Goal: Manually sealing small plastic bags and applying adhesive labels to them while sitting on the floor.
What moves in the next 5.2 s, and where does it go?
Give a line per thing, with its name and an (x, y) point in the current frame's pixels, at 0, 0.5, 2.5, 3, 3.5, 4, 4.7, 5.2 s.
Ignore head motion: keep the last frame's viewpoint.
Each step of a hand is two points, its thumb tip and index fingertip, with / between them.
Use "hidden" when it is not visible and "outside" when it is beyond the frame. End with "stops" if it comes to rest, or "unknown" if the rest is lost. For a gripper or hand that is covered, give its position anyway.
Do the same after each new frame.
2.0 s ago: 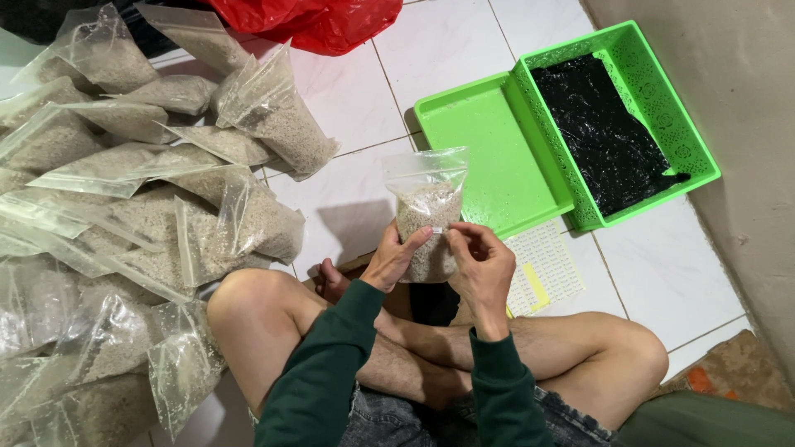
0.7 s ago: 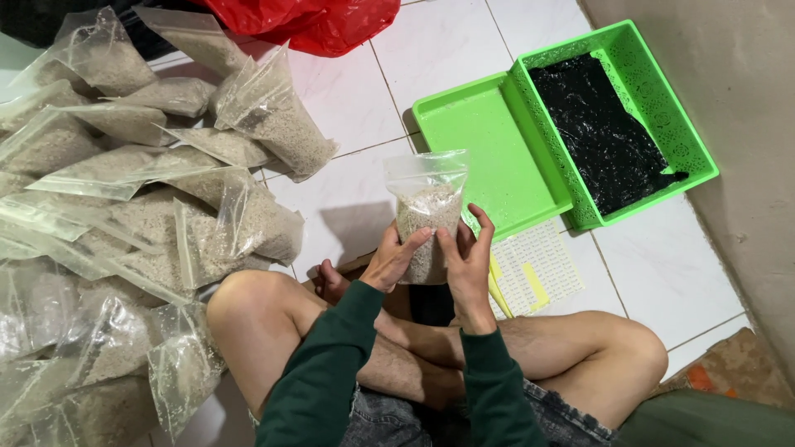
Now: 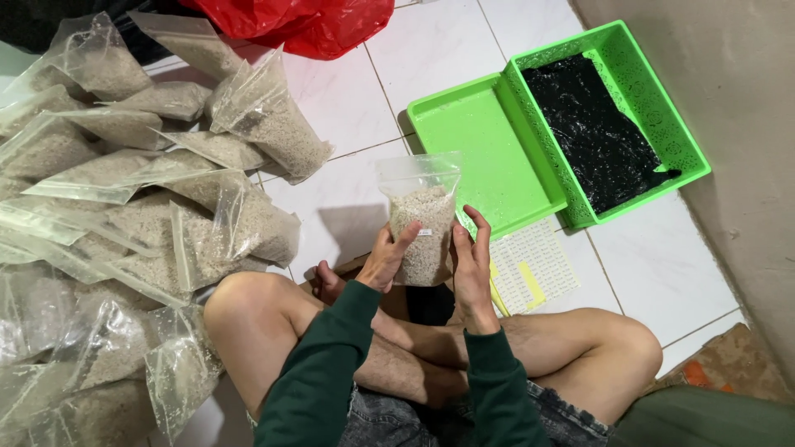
clear zip bag of grains: (421, 220) (429, 228) (633, 44) (647, 24) (634, 45) stops
clear zip bag of grains: hidden hidden hidden hidden hidden hidden (298, 201) (316, 198)
black cloth: (430, 304) (430, 304) hidden hidden hidden (414, 247) (433, 266) (438, 273)
right hand: (460, 228)/(467, 206) (457, 224)/(462, 205) (637, 51)/(648, 60) (587, 77)/(600, 54) (540, 101)/(546, 75) (427, 268)/(422, 234) (449, 278)/(447, 250) (440, 279)/(447, 256)

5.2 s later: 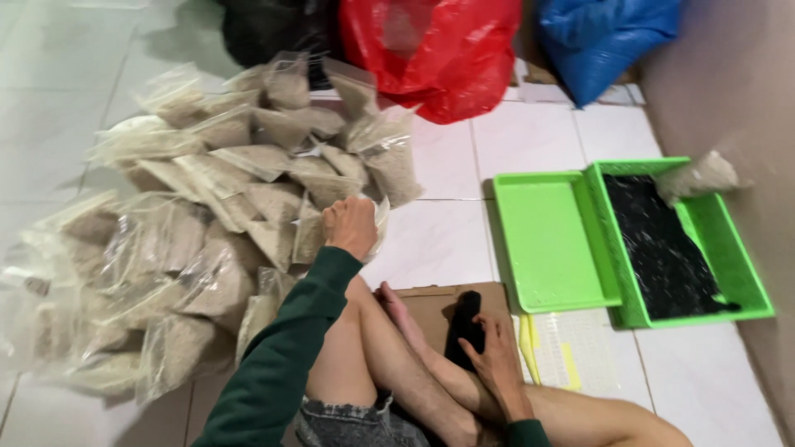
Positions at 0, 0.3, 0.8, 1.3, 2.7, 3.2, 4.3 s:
clear zip bag of grains: (374, 230) (422, 242) (468, 265) (451, 265) (489, 271) (487, 272) (473, 275)
black cloth: (465, 330) (461, 338) (474, 345) stops
left hand: (363, 224)/(361, 223) (412, 234)/(403, 231) (463, 263)/(458, 256) (444, 282)/(437, 255) (480, 295)/(475, 269) (470, 287)/(469, 280) (466, 259)/(466, 254)
right hand: (463, 341)/(476, 320) (482, 351)/(475, 324) (486, 309)/(485, 295) (479, 255)/(482, 248) (517, 274)/(511, 273) (495, 292)/(508, 270) (530, 268)/(532, 259)

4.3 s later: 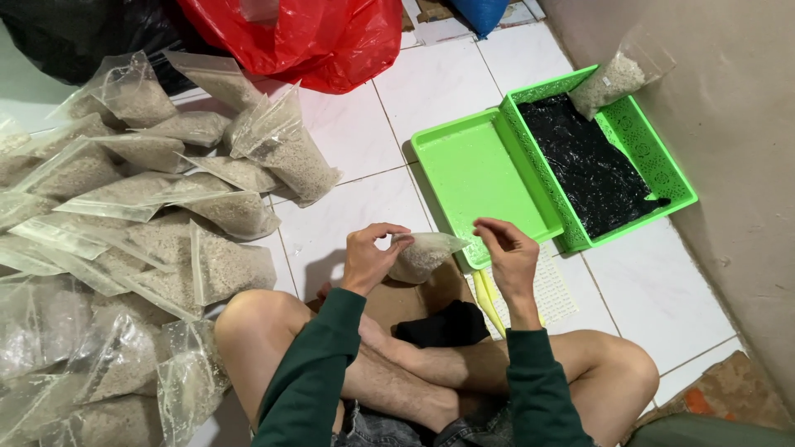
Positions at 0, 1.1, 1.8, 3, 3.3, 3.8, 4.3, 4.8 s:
right hand: (478, 231)/(477, 221) (431, 250)/(445, 225) (431, 237)/(446, 207) (425, 240)/(446, 205) (423, 242)/(448, 208) (421, 242)/(448, 208) (428, 240)/(455, 213) (434, 239)/(462, 215)

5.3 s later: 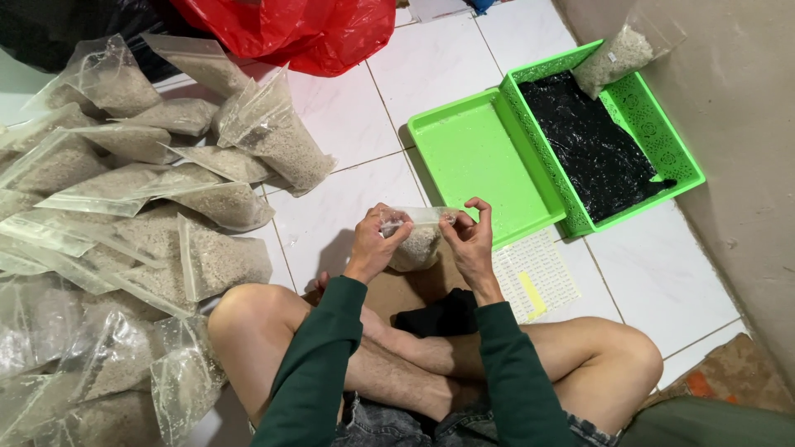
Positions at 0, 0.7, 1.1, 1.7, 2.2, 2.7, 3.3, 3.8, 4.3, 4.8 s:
left hand: (411, 227)/(409, 225) (411, 225)/(409, 224) (408, 224)/(404, 224) (416, 230)/(408, 226) (410, 228)/(405, 225) (409, 229)/(406, 228) (403, 224)/(395, 224) (396, 220)/(394, 220) (395, 220)/(394, 219) (406, 226)/(403, 223)
right hand: (437, 225)/(465, 203) (447, 224)/(478, 203) (444, 220)/(476, 198) (422, 231)/(453, 195) (421, 229)/(450, 191) (410, 232)/(440, 188) (416, 226)/(445, 187) (419, 225)/(449, 186) (419, 227)/(448, 187) (414, 230)/(445, 194)

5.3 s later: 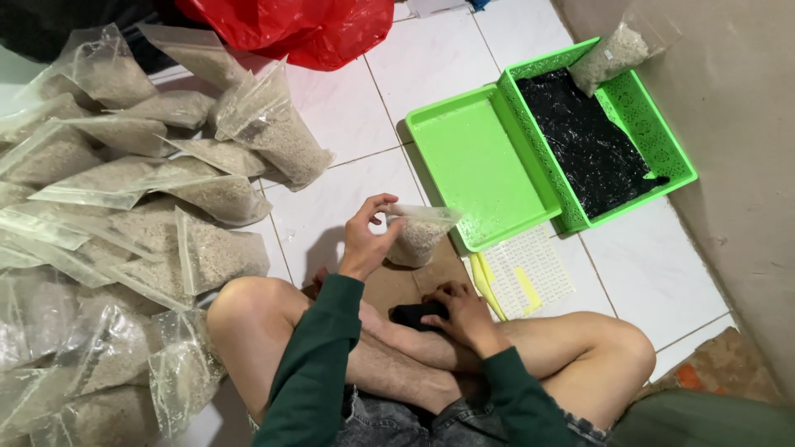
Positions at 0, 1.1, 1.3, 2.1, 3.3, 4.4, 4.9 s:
clear zip bag of grains: (419, 235) (414, 249) (422, 242) (443, 230) (488, 221) (466, 193) (468, 224)
black cloth: (419, 315) (446, 222) (470, 243) (464, 215) (489, 239) (454, 252) (436, 264)
left hand: (402, 222)/(396, 201) (399, 217)/(418, 227) (402, 219)/(410, 217) (443, 206)/(448, 215) (485, 188)/(497, 197) (450, 154)/(454, 174) (473, 191)/(470, 199)
right hand: (422, 321)/(431, 304) (448, 235)/(450, 213) (473, 235)/(478, 229) (454, 232)/(473, 208) (512, 225)/(473, 215) (477, 234)/(454, 218) (458, 238)/(445, 223)

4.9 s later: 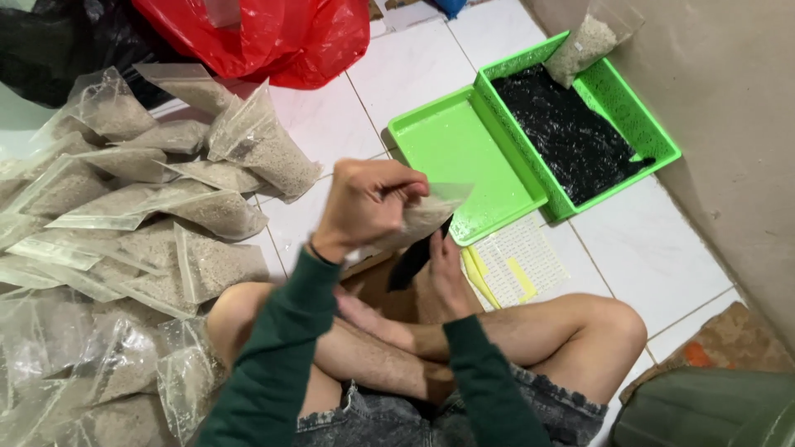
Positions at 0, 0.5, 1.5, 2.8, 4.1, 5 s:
clear zip bag of grains: (426, 212) (420, 252) (423, 206) (405, 190) (409, 181) (419, 235)
black cloth: (414, 258) (441, 210) (461, 216) (501, 202) (310, 260) (310, 260)
left hand: (426, 181)/(426, 189) (452, 211)/(449, 217) (433, 212)/(420, 192) (374, 156)/(387, 162) (392, 179)/(387, 176) (437, 246)/(425, 243)
right hand: (435, 233)/(425, 221) (460, 204)/(439, 213) (465, 179)/(465, 207) (496, 198)/(508, 184) (376, 276)/(382, 257) (421, 262)/(421, 225)

